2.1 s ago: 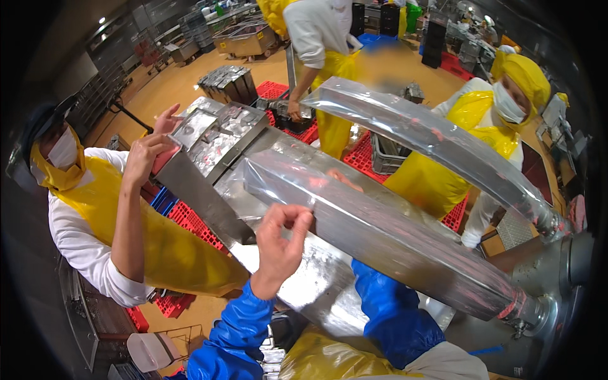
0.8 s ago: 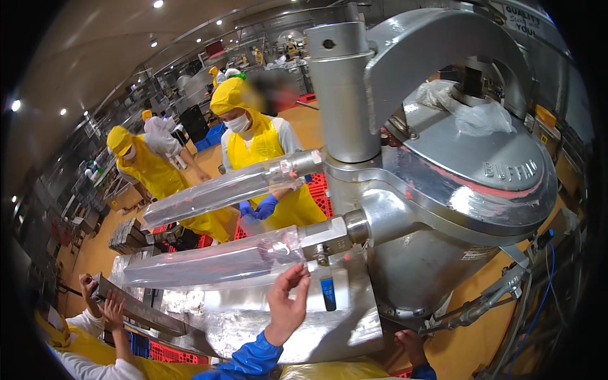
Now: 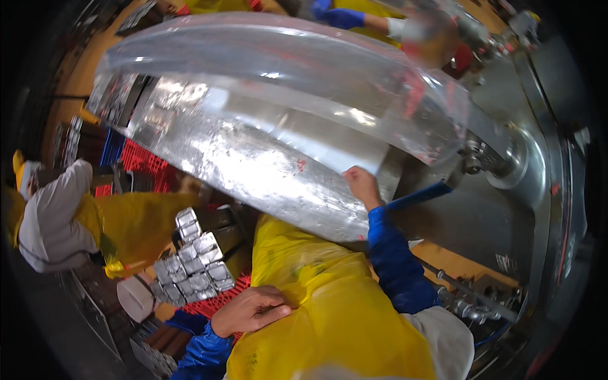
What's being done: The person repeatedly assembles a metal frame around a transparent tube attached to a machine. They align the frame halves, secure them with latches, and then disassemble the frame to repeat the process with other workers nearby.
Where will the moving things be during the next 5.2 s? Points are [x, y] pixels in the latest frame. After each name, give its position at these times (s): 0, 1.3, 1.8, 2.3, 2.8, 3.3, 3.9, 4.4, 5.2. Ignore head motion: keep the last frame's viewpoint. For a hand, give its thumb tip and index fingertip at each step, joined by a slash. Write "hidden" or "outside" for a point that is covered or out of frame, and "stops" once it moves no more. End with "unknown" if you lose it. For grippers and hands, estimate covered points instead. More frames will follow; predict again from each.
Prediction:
clear plastic bag: [299, 138] [300, 128] [307, 175] [277, 150] [285, 168] [279, 171] [284, 172] [283, 166] [289, 164]
left hand: [289, 313]/[286, 309] [276, 199]/[284, 219] [292, 180]/[297, 174] [281, 176]/[274, 177] [278, 190]/[259, 165] [255, 197]/[254, 191] [256, 191]/[252, 187] [253, 174]/[255, 172] [267, 150]/[267, 160]
right hand: [344, 174]/[348, 175] [335, 170]/[337, 168] [307, 198]/[313, 181] [293, 194]/[304, 183] [297, 191]/[299, 189] [297, 184]/[298, 173] [312, 175]/[316, 170] [310, 187]/[311, 184] outside/[321, 379]

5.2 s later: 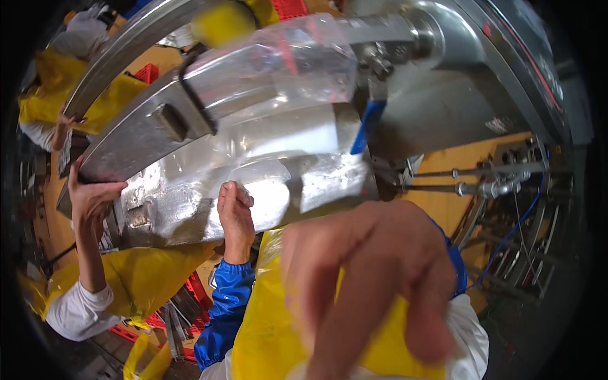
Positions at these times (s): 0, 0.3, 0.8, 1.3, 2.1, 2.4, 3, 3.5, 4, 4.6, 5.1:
blue valve handle: [368, 125] [368, 125] [368, 125] [369, 124] [301, 130] [296, 125] [359, 127] stops
clear plastic bag: [258, 178] [266, 176] [267, 175] [301, 138] [240, 162] [247, 159] [255, 159] [288, 164] [258, 167] [131, 201] [114, 176]
left hand: [228, 182]/[234, 189] [241, 180]/[247, 186] [255, 172]/[241, 159] [301, 128]/[281, 120] [192, 153]/[181, 149] [206, 173]/[190, 162] [221, 178]/[205, 164] [297, 184]/[282, 168] [254, 198]/[252, 191] [92, 210]/[94, 206] [101, 180]/[101, 177]
right hand: [422, 348]/[325, 351] outside [431, 133]/[419, 125] [357, 104]/[358, 102] [368, 81]/[346, 84] [369, 73]/[346, 74] [364, 91]/[366, 83] [329, 170]/[323, 166] [275, 156]/[274, 156] [97, 160]/[98, 169] [117, 126]/[114, 137]

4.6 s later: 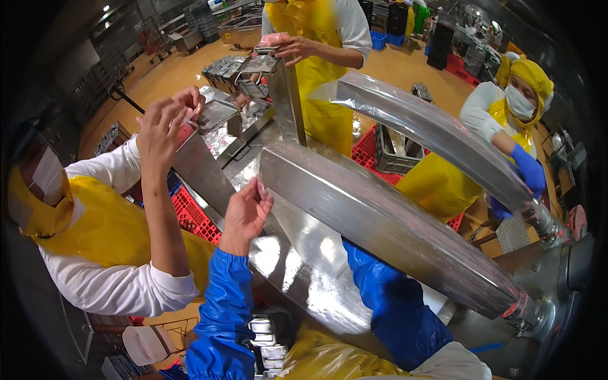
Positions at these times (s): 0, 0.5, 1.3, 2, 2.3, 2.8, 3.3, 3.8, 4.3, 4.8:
clear plastic bag: [269, 201] [296, 181] [417, 235] [425, 245] stops
clear plastic bag: hidden hidden hidden hidden [424, 304] [415, 303] [438, 328] [437, 345] [422, 348] [420, 367]
left hand: [253, 178]/[259, 180] [358, 229]/[355, 222] [496, 326]/[500, 316] [442, 376]/[448, 371] outside outside [388, 329]/[386, 331] [381, 319]/[381, 321] [374, 330]/[363, 334] [380, 342]/[375, 328]
right hand: [323, 166]/[314, 173] [379, 183]/[367, 184] outside/[401, 379] [425, 352]/[423, 353] [416, 315]/[419, 315] [422, 306]/[423, 305] [390, 327]/[392, 322] [397, 337]/[399, 330] [375, 345]/[381, 332] [383, 336]/[386, 332]

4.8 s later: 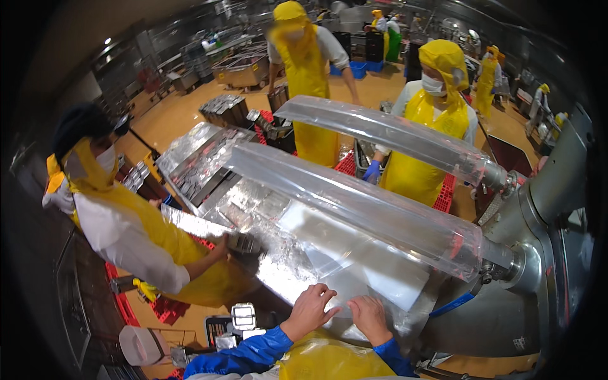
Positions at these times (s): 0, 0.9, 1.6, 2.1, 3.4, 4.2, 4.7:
clear plastic bag: [342, 283] [332, 286] [356, 268] [381, 289] [421, 271] [428, 270] [430, 270]
left hand: [341, 306]/[334, 290] [330, 277]/[330, 280] [340, 262]/[339, 267] [345, 281]/[345, 285] [392, 278]/[388, 252] [397, 277]/[395, 255] [399, 278]/[397, 256]
right hand: [349, 306]/[352, 302] [365, 305]/[368, 303] [447, 302]/[434, 295] [464, 302]/[449, 296] [465, 293]/[463, 293] stops

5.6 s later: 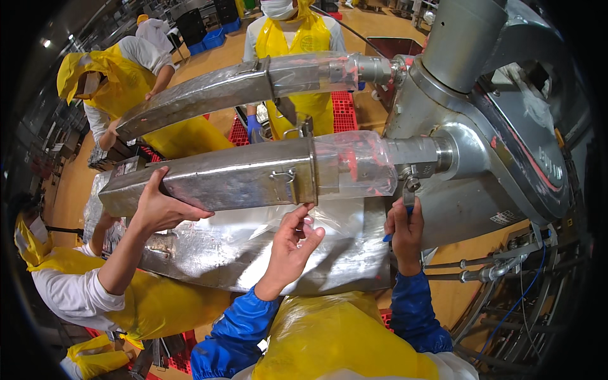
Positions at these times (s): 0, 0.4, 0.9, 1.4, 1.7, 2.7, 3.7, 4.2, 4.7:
blue valve handle: [399, 222] [399, 222] [400, 221] [400, 222] [394, 223] [341, 223] [393, 224] stops
clear plastic bag: [328, 223] [332, 220] [318, 217] [333, 222] [339, 224] [282, 226] [324, 241] [323, 262] [277, 247]
left hand: [320, 233]/[309, 206] [324, 232]/[315, 206] [311, 222]/[295, 210] [331, 235]/[317, 204] [343, 244]/[328, 201] [248, 234]/[235, 216] [308, 253]/[300, 235] [326, 267]/[318, 251] [239, 260]/[242, 260]
right hand: [399, 205]/[396, 206] [398, 206]/[395, 209] [398, 206]/[393, 207] [396, 206]/[394, 209] [392, 206]/[391, 206] [404, 189]/[385, 191] [409, 201]/[391, 193] [336, 270]/[334, 265] [258, 236]/[262, 237]

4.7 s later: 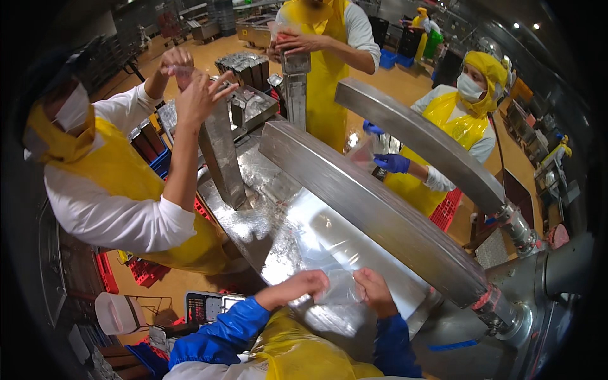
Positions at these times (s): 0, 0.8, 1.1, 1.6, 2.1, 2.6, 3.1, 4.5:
clear plastic bag: [339, 286] [258, 142] [286, 169] [322, 185] [375, 205] [391, 234] stops
left hand: [324, 284]/[325, 285] [280, 146]/[277, 148] [349, 201]/[345, 199] [431, 273]/[426, 272] [474, 317]/[472, 314] [408, 370]/[414, 362] [307, 331]/[307, 324] [357, 336]/[351, 335]
right hand: [355, 277]/[355, 280] [326, 150]/[311, 146] [361, 195]/[347, 191] [394, 306]/[383, 302] outside [391, 368]/[385, 373] [398, 313]/[403, 312] [394, 313]/[393, 318]

